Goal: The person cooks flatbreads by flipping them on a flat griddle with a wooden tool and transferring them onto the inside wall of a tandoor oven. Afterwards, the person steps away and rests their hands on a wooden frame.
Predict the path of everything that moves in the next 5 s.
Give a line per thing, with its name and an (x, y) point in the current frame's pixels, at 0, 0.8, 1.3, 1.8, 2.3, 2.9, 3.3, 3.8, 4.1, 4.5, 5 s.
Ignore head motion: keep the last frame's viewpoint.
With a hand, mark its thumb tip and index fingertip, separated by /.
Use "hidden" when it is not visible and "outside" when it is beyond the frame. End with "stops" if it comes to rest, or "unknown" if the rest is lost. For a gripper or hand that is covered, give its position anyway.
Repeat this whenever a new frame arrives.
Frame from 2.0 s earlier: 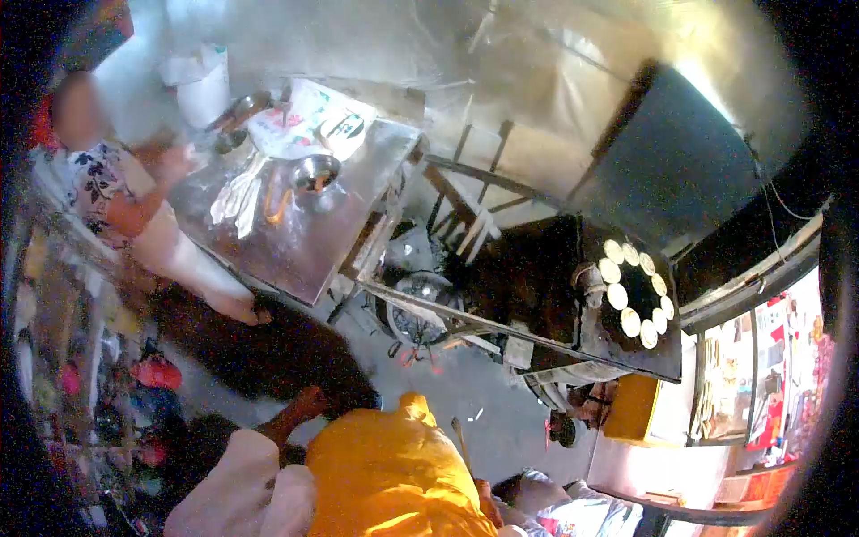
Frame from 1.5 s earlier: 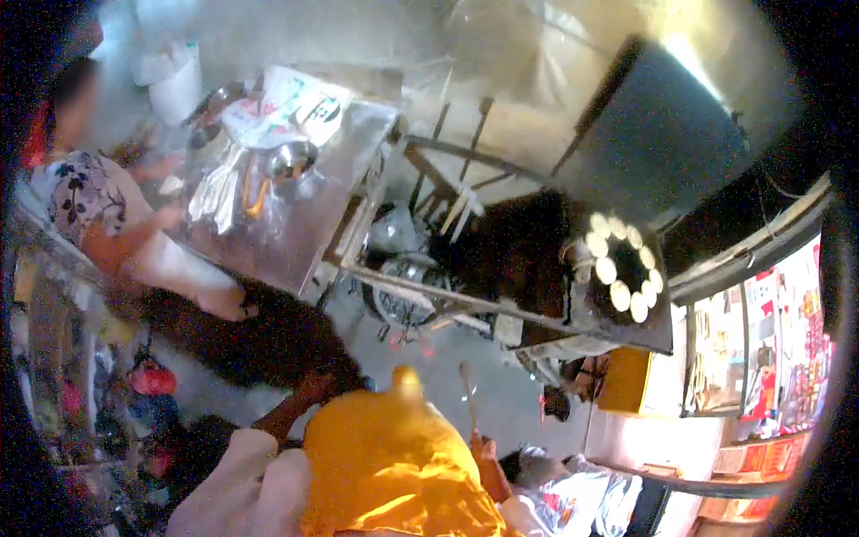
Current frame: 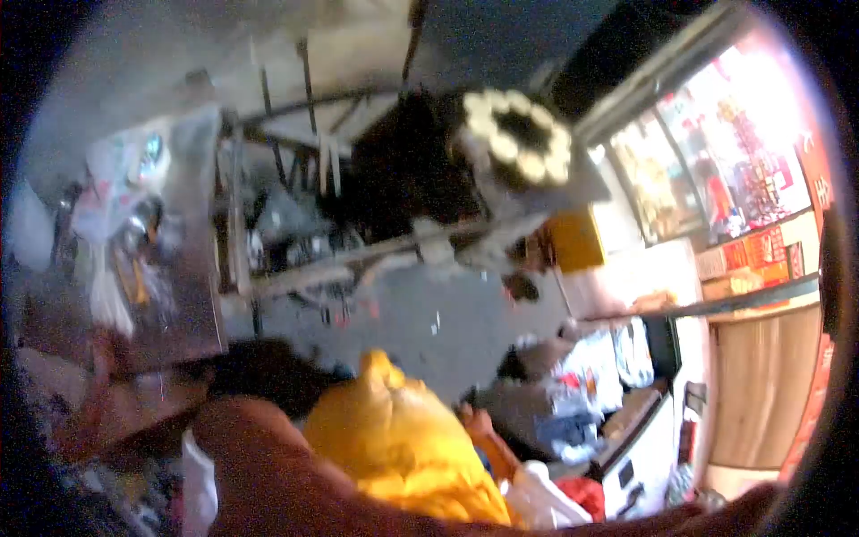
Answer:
long metal spatula: hidden hidden (445, 376) (440, 375) (422, 370) (423, 366) (425, 371) (420, 373) hidden hidden hidden

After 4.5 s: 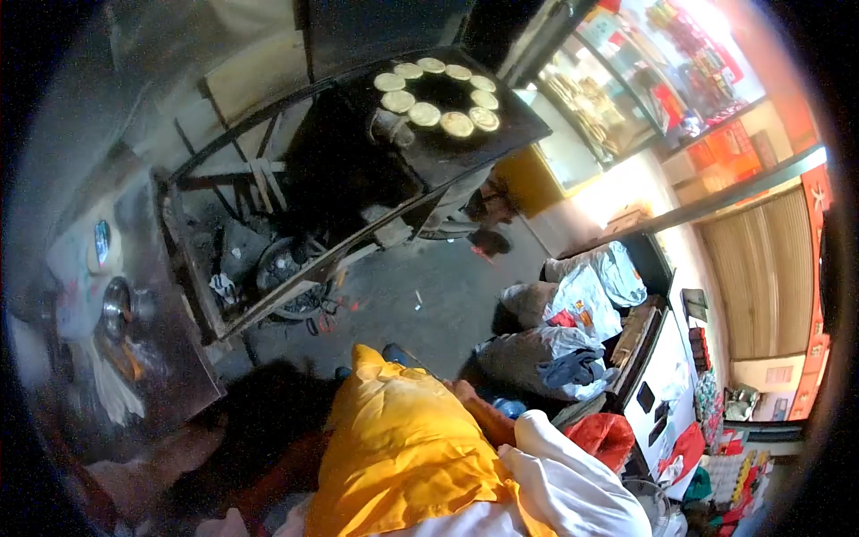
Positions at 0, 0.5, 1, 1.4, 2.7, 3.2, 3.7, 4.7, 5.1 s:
long metal spatula: hidden hidden hidden (334, 359) (168, 355) stops
wooden tongs: (126, 361) (126, 361) (126, 361) (126, 361) (126, 361) (126, 361) (126, 361) (127, 361) (121, 389)
right hand: (484, 406)/(489, 408) (449, 378)/(455, 389) (449, 371)/(450, 372) (376, 369)/(383, 374) (418, 405)/(415, 400) (403, 386)/(403, 384) (412, 375)/(414, 371) (382, 381)/(385, 376) (362, 371)/(364, 367)

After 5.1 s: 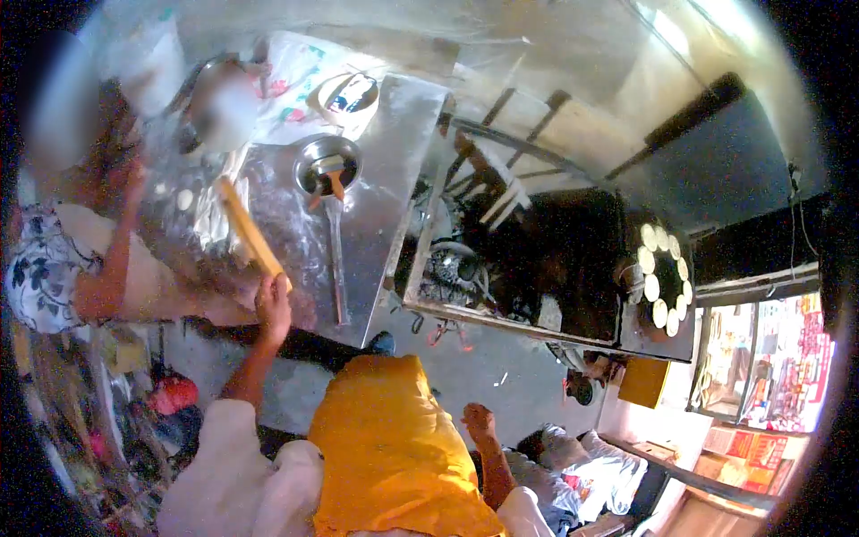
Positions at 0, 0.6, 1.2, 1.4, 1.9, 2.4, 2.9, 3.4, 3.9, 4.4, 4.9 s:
wooden tongs: (254, 235) (593, 401) (513, 488) (524, 482) (503, 470) (516, 485) (508, 481) (489, 501) (518, 498) (522, 493) (525, 492)
left hand: (282, 278)/(285, 282) (529, 440)/(527, 430) (364, 368)/(359, 367) (439, 366)/(438, 365) (559, 329)/(562, 329) (503, 283)/(493, 292) (546, 363)/(550, 362) (505, 374)/(493, 371) (522, 392)/(515, 391) (481, 370)/(477, 369) (499, 375)/(500, 371)
right hand: (461, 413)/(463, 411) (548, 417)/(543, 411) (495, 491)/(484, 494) (508, 485)/(498, 484) (472, 470)/(469, 474) (484, 479)/(470, 482) (488, 481)/(469, 482) (474, 495)/(451, 492) (500, 497)/(482, 494) (505, 495)/(485, 494) (507, 495)/(486, 494)

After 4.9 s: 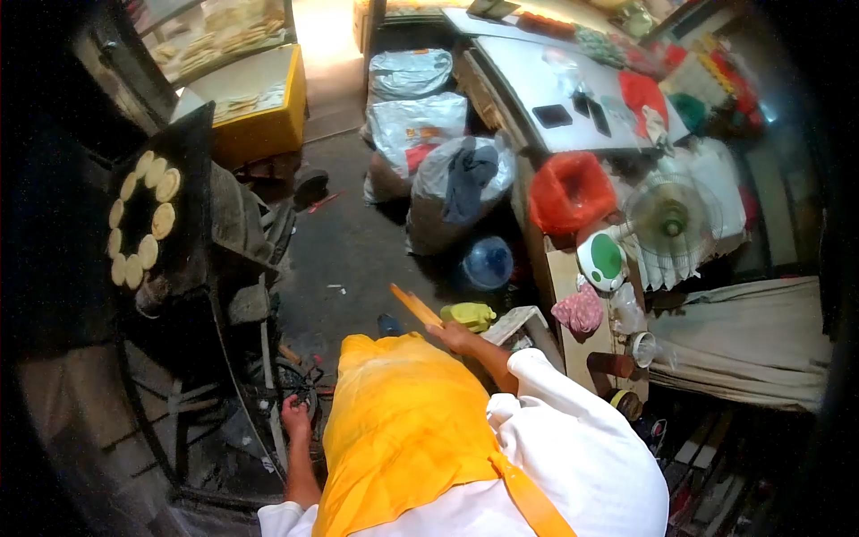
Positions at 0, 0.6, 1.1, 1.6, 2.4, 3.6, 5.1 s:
wooden tongs: (417, 309) (414, 313) (414, 313) (416, 312) (409, 306) (398, 317) (403, 311)
left hand: (302, 404)/(300, 400) (297, 412)/(298, 406) (302, 417)/(298, 404) (303, 412)/(299, 402) (313, 414)/(317, 415) (318, 406)/(320, 407) (324, 407)/(321, 406)
right hand: (429, 326)/(441, 334) (426, 331)/(438, 335) (428, 332)/(440, 337) (428, 331)/(441, 336) (421, 321)/(431, 313) (412, 334)/(431, 330) (419, 329)/(436, 324)

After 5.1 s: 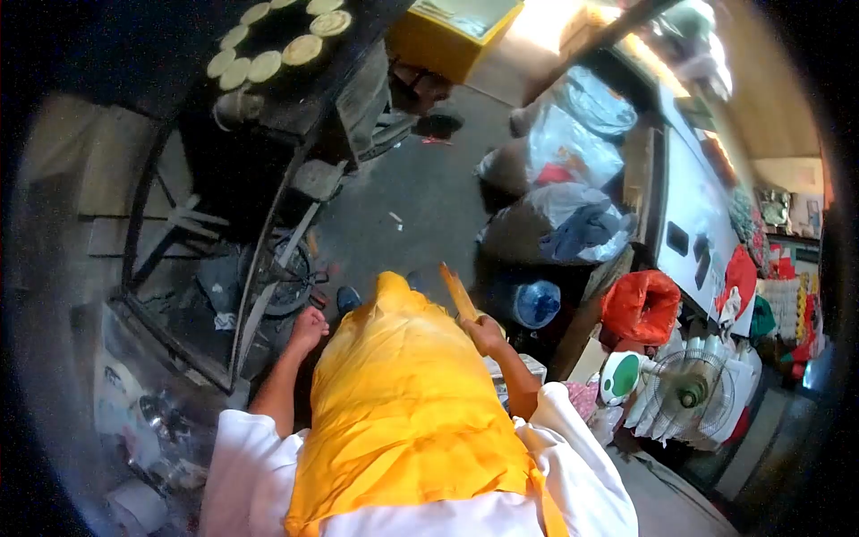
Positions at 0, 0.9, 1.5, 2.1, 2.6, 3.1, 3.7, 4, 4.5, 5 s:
wooden tongs: (459, 295) (423, 197) (264, 59) (215, 46) (264, 89) (267, 88) (317, 85) (352, 82) (470, 189) (486, 254)
round pale flatbread: (221, 63) (221, 63) (221, 63) (209, 64) (206, 92) (205, 79) (218, 68) stops
left hand: (324, 322)/(322, 320) (281, 183)/(287, 178) (190, 69)/(199, 73) (190, 61)/(201, 72) (181, 86)/(194, 83) (193, 73)/(195, 70) (203, 84)/(219, 62) (267, 57)/(263, 61) (342, 215)/(342, 218) (308, 229)/(308, 239)
right hand: (463, 321)/(474, 325) (437, 230)/(448, 221) (275, 64)/(294, 64) (227, 39)/(241, 52) (270, 83)/(287, 97) (276, 86)/(294, 96) (325, 96)/(348, 107) (358, 100)/(374, 116) (470, 218)/(481, 231) (493, 279)/(498, 285)

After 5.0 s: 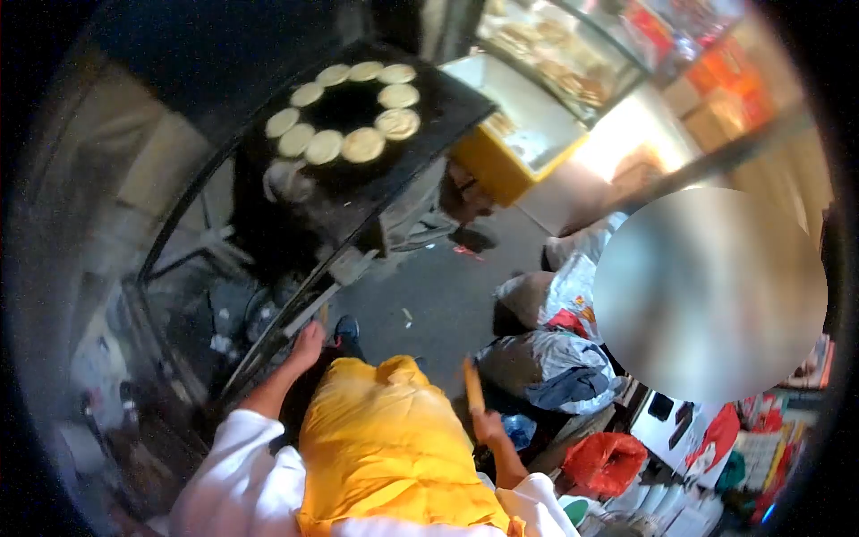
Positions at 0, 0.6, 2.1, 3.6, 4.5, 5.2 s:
wooden tongs: (474, 388) (403, 378) (296, 293) (269, 276) (349, 173) (307, 220)
black flat griddle with cloth-wrapped handle: (346, 124) (344, 127) (268, 212) (224, 266) stops
round pale flatbread: (397, 97) (397, 97) (397, 97) (270, 252) (327, 156) (306, 161)
left hand: (321, 325)/(318, 332) (288, 181)/(288, 169) (210, 280)/(206, 281) (289, 417)/(295, 418) (340, 369)/(346, 369) (333, 380)/(334, 379)
right hand: (471, 413)/(475, 418) (399, 401)/(409, 410) (297, 329)/(321, 327) (281, 290)/(290, 302) (355, 166)/(347, 175) (334, 222)/(339, 237)

